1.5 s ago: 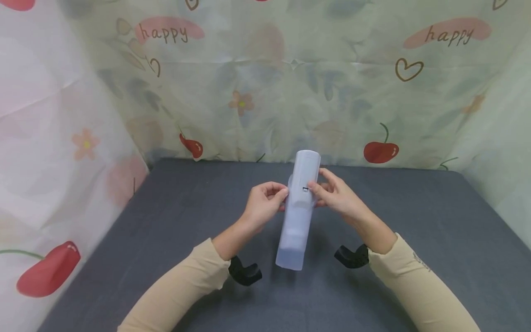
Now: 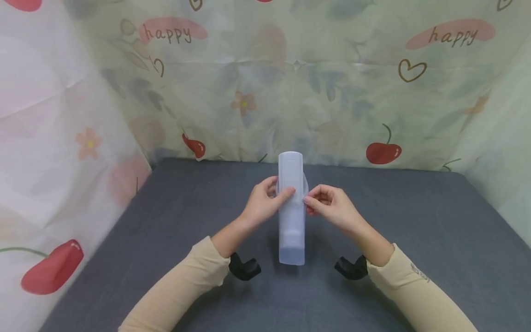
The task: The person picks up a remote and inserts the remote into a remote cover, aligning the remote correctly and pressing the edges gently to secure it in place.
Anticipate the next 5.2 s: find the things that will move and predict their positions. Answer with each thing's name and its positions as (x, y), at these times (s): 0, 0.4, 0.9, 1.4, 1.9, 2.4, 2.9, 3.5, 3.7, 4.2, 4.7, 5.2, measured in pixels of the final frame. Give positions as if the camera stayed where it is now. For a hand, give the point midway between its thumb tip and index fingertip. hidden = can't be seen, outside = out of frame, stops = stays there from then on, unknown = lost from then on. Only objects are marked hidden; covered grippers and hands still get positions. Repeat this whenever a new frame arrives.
left hand: (288, 182) (292, 185) (292, 187) (292, 187) (297, 189) (289, 193) (288, 190) (287, 188) (288, 184) (293, 183) stops
right hand: (304, 199) (304, 197) (304, 194) (302, 194) (302, 181) (309, 172) (307, 173) (304, 174) (306, 173) (307, 189) stops

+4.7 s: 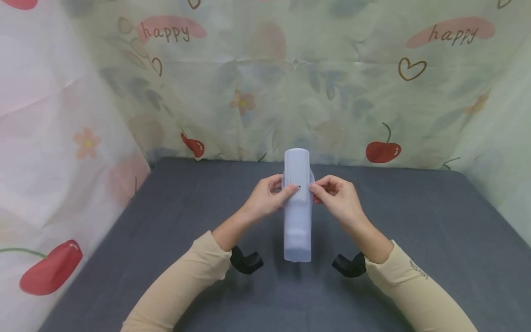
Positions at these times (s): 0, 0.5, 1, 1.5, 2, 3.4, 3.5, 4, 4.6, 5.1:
white remote control: (298, 198) (297, 195) (301, 181) (292, 207) (297, 209) (294, 215) (294, 216) (296, 212) (301, 209) (300, 208)
translucent silicone remote cover: (298, 214) (297, 210) (301, 185) (292, 197) (297, 200) (293, 206) (294, 207) (296, 204) (301, 199) (301, 199)
left hand: (295, 182) (295, 182) (282, 176) (287, 187) (292, 189) (289, 188) (290, 189) (294, 187) (288, 185) (288, 189)
right hand: (309, 186) (307, 185) (306, 191) (302, 209) (307, 189) (304, 202) (304, 202) (302, 193) (305, 188) (306, 188)

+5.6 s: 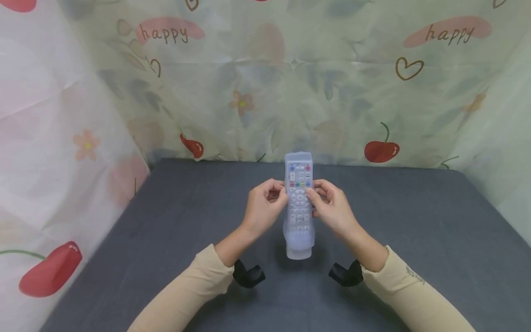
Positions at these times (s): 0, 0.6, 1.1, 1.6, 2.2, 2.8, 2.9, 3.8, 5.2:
white remote control: (300, 209) (297, 209) (294, 213) (290, 212) (288, 209) (294, 206) (295, 206) (295, 209) (293, 210)
translucent silicone remote cover: (300, 201) (297, 202) (293, 205) (290, 206) (288, 203) (294, 200) (295, 200) (295, 202) (293, 205)
left hand: (285, 192) (287, 183) (291, 187) (290, 184) (289, 179) (286, 177) (284, 178) (282, 185) (286, 179)

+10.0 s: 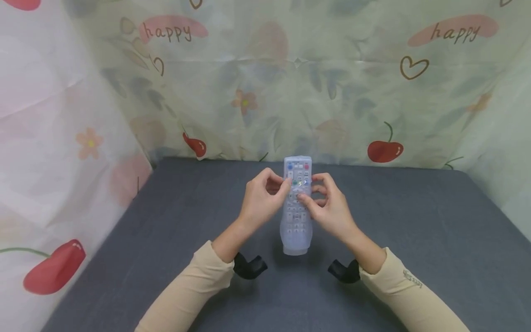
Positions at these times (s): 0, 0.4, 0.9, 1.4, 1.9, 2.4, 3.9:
translucent silicone remote cover: (297, 203) (297, 205) (295, 208) (292, 208) (288, 210) (290, 203) (298, 203)
left hand: (285, 183) (289, 177) (291, 177) (287, 175) (283, 174) (283, 170) (282, 187)
right hand: (302, 189) (300, 190) (305, 183) (306, 187) (303, 190) (290, 191) (301, 190)

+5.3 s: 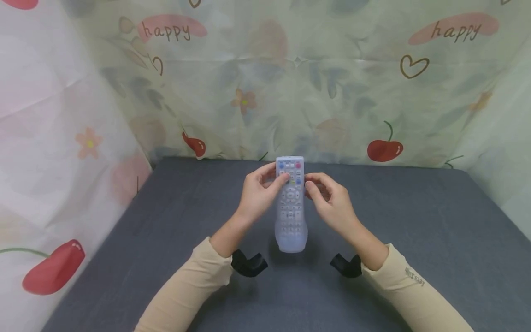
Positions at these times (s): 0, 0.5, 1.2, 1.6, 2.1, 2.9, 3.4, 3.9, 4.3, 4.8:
white remote control: (290, 204) (290, 208) (290, 205) (293, 203) (297, 200) (291, 206) (293, 207) (296, 211) (291, 217) (291, 223)
translucent silicone remote cover: (290, 204) (290, 208) (290, 205) (293, 203) (297, 200) (291, 208) (293, 212) (296, 214) (292, 221) (292, 226)
left hand: (287, 169) (289, 172) (288, 170) (287, 169) (285, 176) (286, 193) (284, 192) (290, 187) (289, 178) (292, 185)
right hand: (302, 182) (306, 188) (303, 188) (300, 188) (303, 185) (299, 205) (308, 193) (302, 195) stops

